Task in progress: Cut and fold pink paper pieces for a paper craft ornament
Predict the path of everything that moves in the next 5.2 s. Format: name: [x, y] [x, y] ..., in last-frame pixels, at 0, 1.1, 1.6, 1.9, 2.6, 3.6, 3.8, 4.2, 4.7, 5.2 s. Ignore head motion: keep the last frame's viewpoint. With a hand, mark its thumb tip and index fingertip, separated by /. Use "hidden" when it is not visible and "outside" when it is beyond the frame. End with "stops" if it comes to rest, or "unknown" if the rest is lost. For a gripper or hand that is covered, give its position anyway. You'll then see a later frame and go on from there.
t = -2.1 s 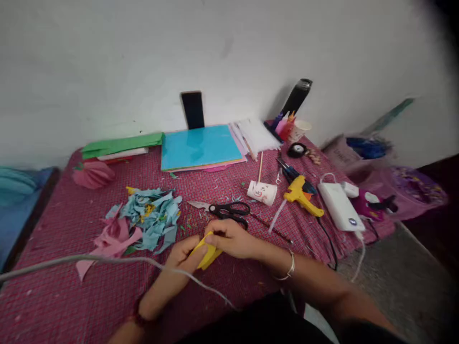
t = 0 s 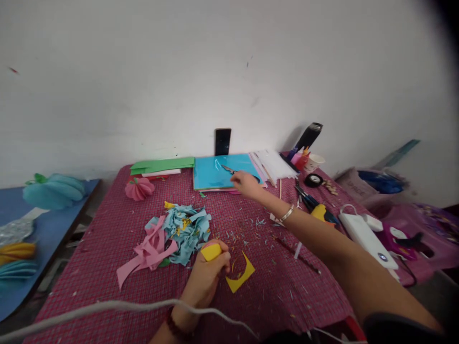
yellow and pink paper cutouts: [212, 251] [146, 217] [142, 240] [141, 239] [130, 233] [129, 233] [130, 232] [130, 232] [109, 233] [108, 232]
pile of light blue paper scraps: [186, 229] [181, 245] [186, 254] stops
bunch of pink paper scraps: [149, 251] [148, 262] [147, 276] stops
small green paper piece: [203, 195] [203, 195] [203, 195] [202, 194] [186, 204] [149, 228] [152, 225] [143, 225] [132, 225] [127, 223]
left hand: [231, 254]/[225, 251] [162, 210]/[166, 220] [159, 230]/[165, 233] [156, 229]/[161, 235] [144, 226]/[152, 225] [149, 223]/[147, 227] [150, 223]/[146, 228] [150, 224]/[146, 227] [130, 224]/[124, 224] [129, 226]/[122, 224]
right hand: [228, 187]/[227, 180] [181, 235]/[174, 224] [205, 201]/[204, 206] [203, 195]/[206, 198] [188, 206]/[188, 208] [208, 185]/[203, 176] [211, 174]/[211, 169] [214, 168]/[208, 155] [205, 177]/[202, 177] [205, 189]/[204, 189]

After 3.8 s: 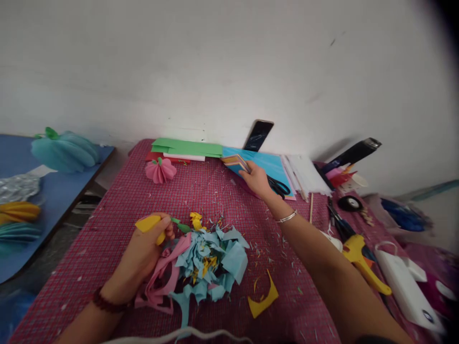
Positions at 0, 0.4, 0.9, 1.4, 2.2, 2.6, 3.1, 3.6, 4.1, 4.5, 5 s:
yellow and pink paper cutouts: [149, 225] [150, 224] [124, 219] [123, 218] [124, 220] [127, 220] [127, 219] [130, 221] [175, 244] [237, 311] outside
small green paper piece: [175, 221] [164, 218] [151, 214] [146, 210] [150, 216] [153, 215] [155, 215] [157, 215] [205, 226] [245, 281] [277, 316]
pink paper pumpkin: [161, 170] [161, 170] [161, 170] [161, 170] [161, 170] [150, 168] [132, 174] stops
left hand: [173, 218]/[167, 223] [173, 219]/[167, 221] [149, 213]/[142, 212] [147, 214]/[139, 211] [149, 219]/[142, 217] [149, 218]/[146, 216] [150, 217]/[146, 216] [153, 214]/[148, 213] [201, 237]/[195, 225] [265, 300]/[252, 313] outside
right hand: [241, 171]/[240, 165] [247, 166]/[244, 149] [235, 174]/[230, 173] [231, 186]/[227, 186] [183, 170]/[179, 167] [165, 167]/[166, 172] [150, 174]/[147, 170] [199, 196]/[192, 197] [214, 236]/[216, 242] [267, 293]/[254, 290] [294, 322]/[281, 325]

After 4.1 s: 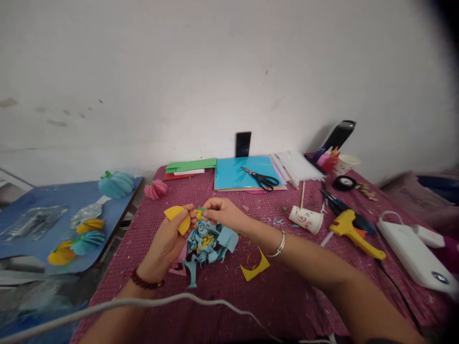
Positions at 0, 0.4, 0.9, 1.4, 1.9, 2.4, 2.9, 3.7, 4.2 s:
yellow and pink paper cutouts: [177, 217] [213, 248] [232, 285] [233, 282] [252, 271] [267, 265] [276, 269] [278, 240] [272, 241]
small green paper piece: [199, 210] [226, 240] [257, 268] [253, 250] [250, 236] stops
left hand: [191, 211]/[190, 208] [227, 238]/[228, 255] [252, 282]/[247, 290] [251, 292]/[248, 275] [259, 277]/[269, 298] [270, 280]/[272, 280] [274, 271]/[275, 288] [228, 243]/[246, 233] [227, 248]/[247, 235]
right hand: [202, 213]/[204, 217] [232, 238]/[228, 240] [262, 264]/[253, 267] [258, 242]/[248, 242] [250, 271]/[251, 281] [263, 264]/[262, 294] [287, 225]/[281, 237] [264, 242]/[260, 239] [264, 242]/[264, 244]

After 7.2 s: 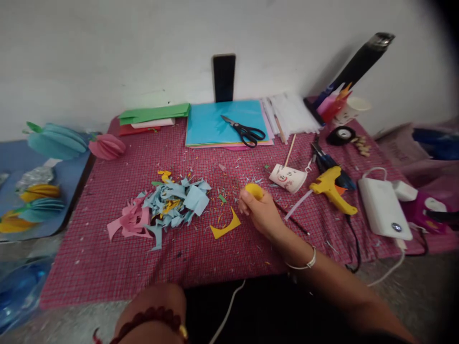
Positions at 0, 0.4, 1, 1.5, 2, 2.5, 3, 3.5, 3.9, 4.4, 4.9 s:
yellow and pink paper cutouts: [254, 191] [252, 191] [248, 196] [243, 193] [247, 202] [263, 244] [234, 225] [223, 204] [227, 210] [228, 211] [232, 215]
right hand: [242, 189]/[246, 200] [238, 192]/[242, 200] [241, 189]/[241, 205] [258, 176]/[229, 182] [251, 197]/[231, 184] [264, 268]/[247, 237] [242, 240]/[223, 214] [228, 206]/[224, 204] [247, 199]/[233, 209] [245, 215]/[231, 207] [239, 203]/[234, 206]

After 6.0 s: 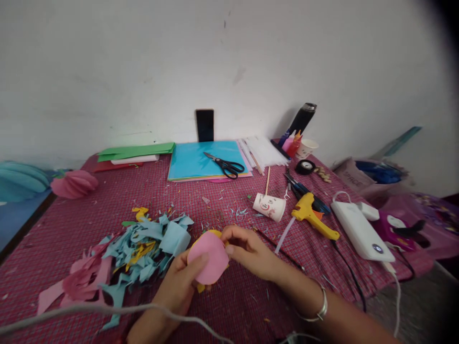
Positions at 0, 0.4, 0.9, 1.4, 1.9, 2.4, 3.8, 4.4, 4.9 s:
yellow and pink paper cutouts: [208, 257] [213, 261] [218, 261] [216, 259] [220, 262] [216, 259] [220, 262] [227, 260] [223, 259]
left hand: [212, 254]/[213, 258] [217, 266]/[213, 285] [225, 270]/[218, 288] [224, 268]/[222, 282] [218, 270]/[219, 283] [212, 261]/[212, 279] [211, 248]/[216, 269] [219, 259]/[216, 279] [217, 260]/[211, 267]
right hand: [223, 250]/[223, 250] [226, 236]/[226, 245] [235, 238]/[225, 247] [233, 276]/[219, 246] [226, 248]/[227, 255] [224, 263]/[224, 264] [223, 249]/[218, 250] [219, 248]/[214, 255] [218, 247]/[215, 253]

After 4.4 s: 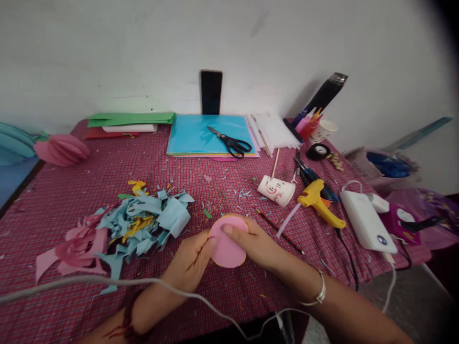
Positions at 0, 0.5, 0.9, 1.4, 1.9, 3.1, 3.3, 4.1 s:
yellow and pink paper cutouts: [229, 241] [224, 239] [210, 243] [209, 238] [207, 243] [213, 244] stops
left hand: [220, 239]/[215, 257] [218, 239]/[211, 246] [210, 229]/[212, 233] [210, 235]/[207, 236] [209, 233]/[208, 245] [210, 238]/[207, 238] [208, 248]/[207, 241] [214, 239]/[207, 250]
right hand: [221, 229]/[214, 234] [220, 228]/[215, 232] [233, 238]/[220, 244] [213, 249]/[217, 252] [209, 256]/[214, 253] [221, 234]/[222, 228] [226, 233]/[227, 232] [234, 212]/[238, 222]

